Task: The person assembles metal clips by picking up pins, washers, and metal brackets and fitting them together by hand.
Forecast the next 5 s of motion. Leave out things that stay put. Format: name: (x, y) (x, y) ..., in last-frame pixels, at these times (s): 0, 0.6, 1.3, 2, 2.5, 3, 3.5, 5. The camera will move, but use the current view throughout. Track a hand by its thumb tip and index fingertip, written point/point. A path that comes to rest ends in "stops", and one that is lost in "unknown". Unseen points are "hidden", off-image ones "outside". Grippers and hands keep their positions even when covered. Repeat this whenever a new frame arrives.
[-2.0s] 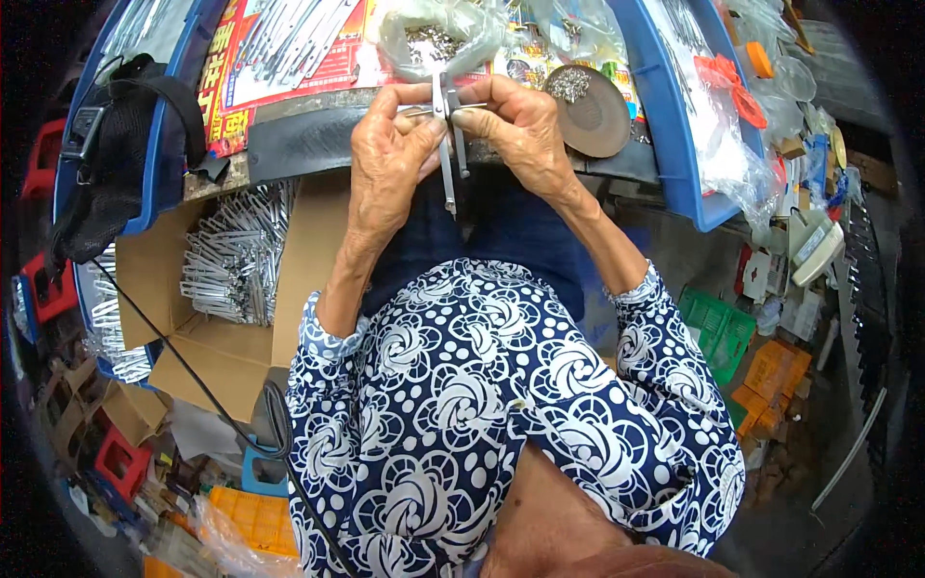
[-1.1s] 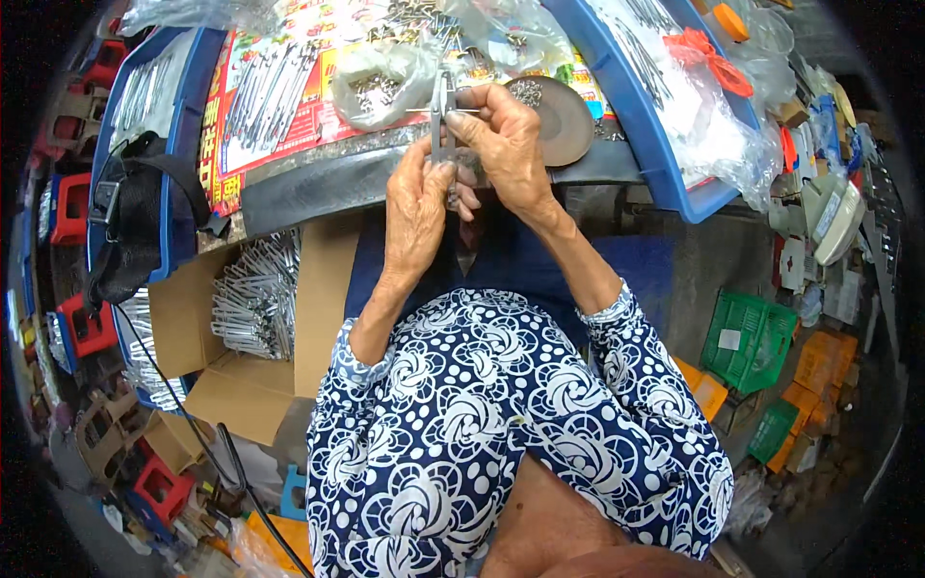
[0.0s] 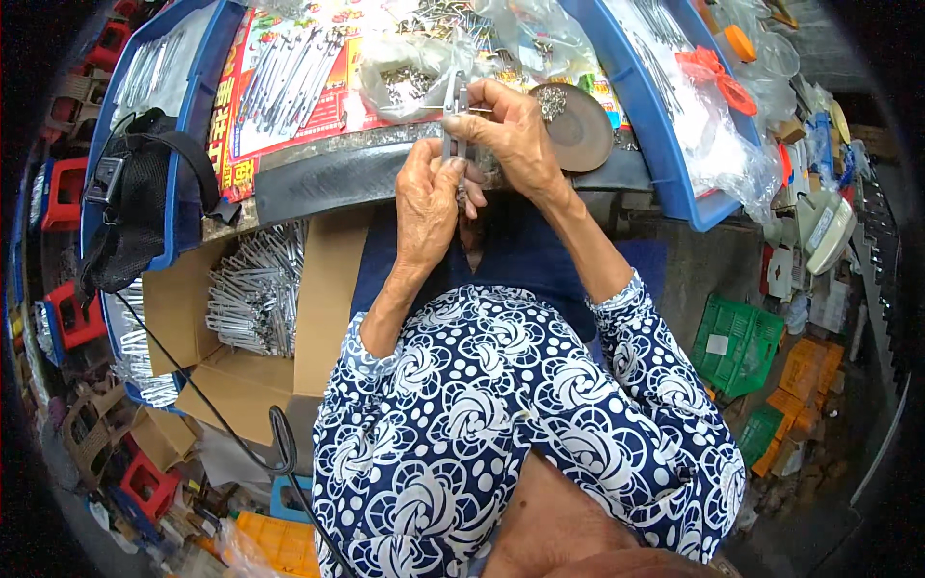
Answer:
right hand: (451, 120)/(454, 114) (462, 103)/(463, 113) (465, 107)/(477, 75) (470, 97)/(473, 68) (470, 100)/(471, 74) (466, 94)/(466, 78) (458, 116)/(465, 83) (463, 108)/(474, 126)

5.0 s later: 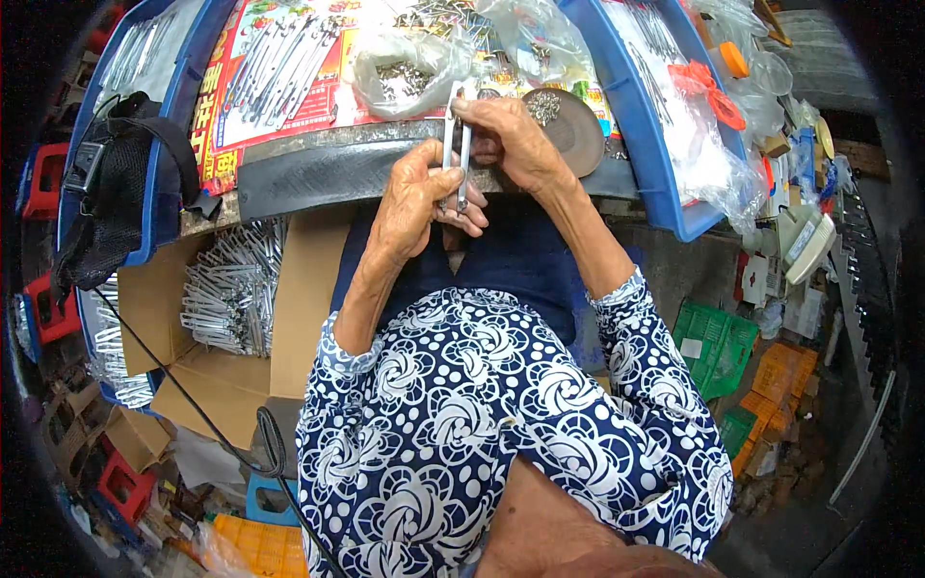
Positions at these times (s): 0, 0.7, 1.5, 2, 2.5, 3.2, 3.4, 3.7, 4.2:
silver two-armed metal clip: (457, 142) (461, 145) (451, 150) (436, 148) (430, 147) (425, 142) (427, 143) (425, 141) (418, 131)
right hand: (460, 108)/(470, 127) (459, 132)/(464, 137) (455, 120)/(451, 141) (441, 116)/(445, 139) (438, 125)/(440, 137) (434, 125)/(439, 135) (443, 103)/(444, 129) (434, 112)/(438, 133) (426, 119)/(425, 122)

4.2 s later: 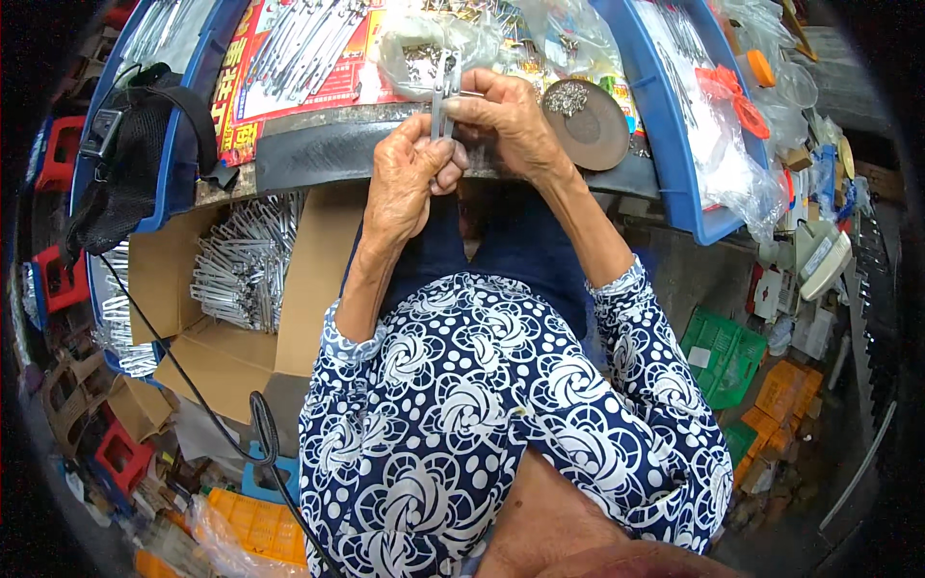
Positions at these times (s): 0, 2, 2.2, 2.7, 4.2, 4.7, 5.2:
silver two-armed metal clip: (442, 113) (357, 121) (355, 118) (356, 119) (332, 115) (315, 96) (316, 96)
left hand: (450, 138)/(455, 128) (362, 134)/(372, 130) (364, 133)/(374, 128) (363, 135)/(375, 125) (337, 122)/(348, 119) (329, 113)/(336, 107) (326, 107)/(331, 105)
right hand: (451, 101)/(450, 105) (603, 502)/(448, 387) (657, 481)/(525, 363) (743, 459)/(676, 301) unknown

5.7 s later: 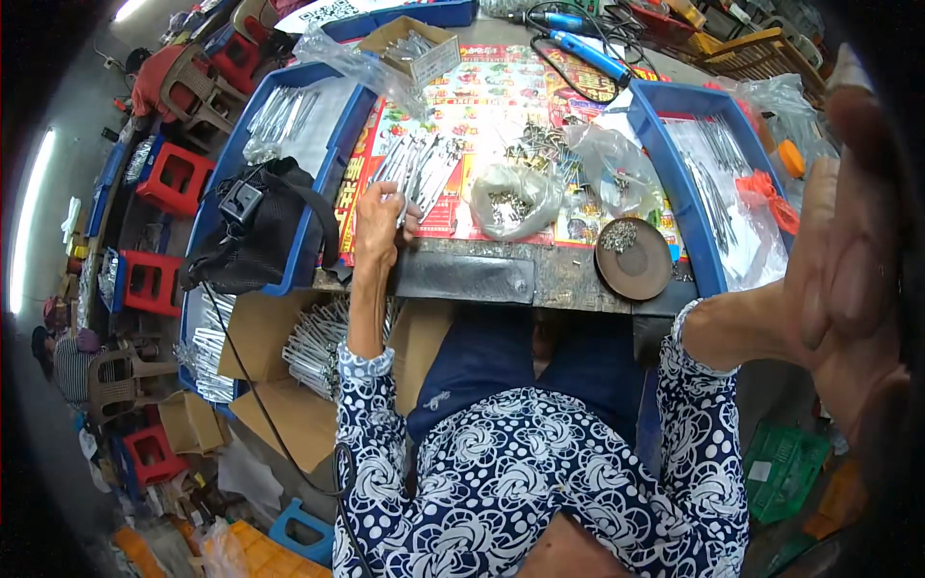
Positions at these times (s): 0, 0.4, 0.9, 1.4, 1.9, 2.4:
silver two-armed metal clip: (406, 191) (388, 184) (368, 298) (338, 348) (345, 352) (392, 368)
left hand: (399, 194)/(399, 187) (382, 185)/(385, 181) (373, 313)/(377, 301) (347, 361)/(347, 356) (355, 367)/(353, 358) (396, 381)/(398, 371)
right hand: (866, 332)/(849, 175) (809, 311)/(771, 127) (445, 577)/outside outside (365, 354)/(369, 346) (382, 348)/(395, 361)

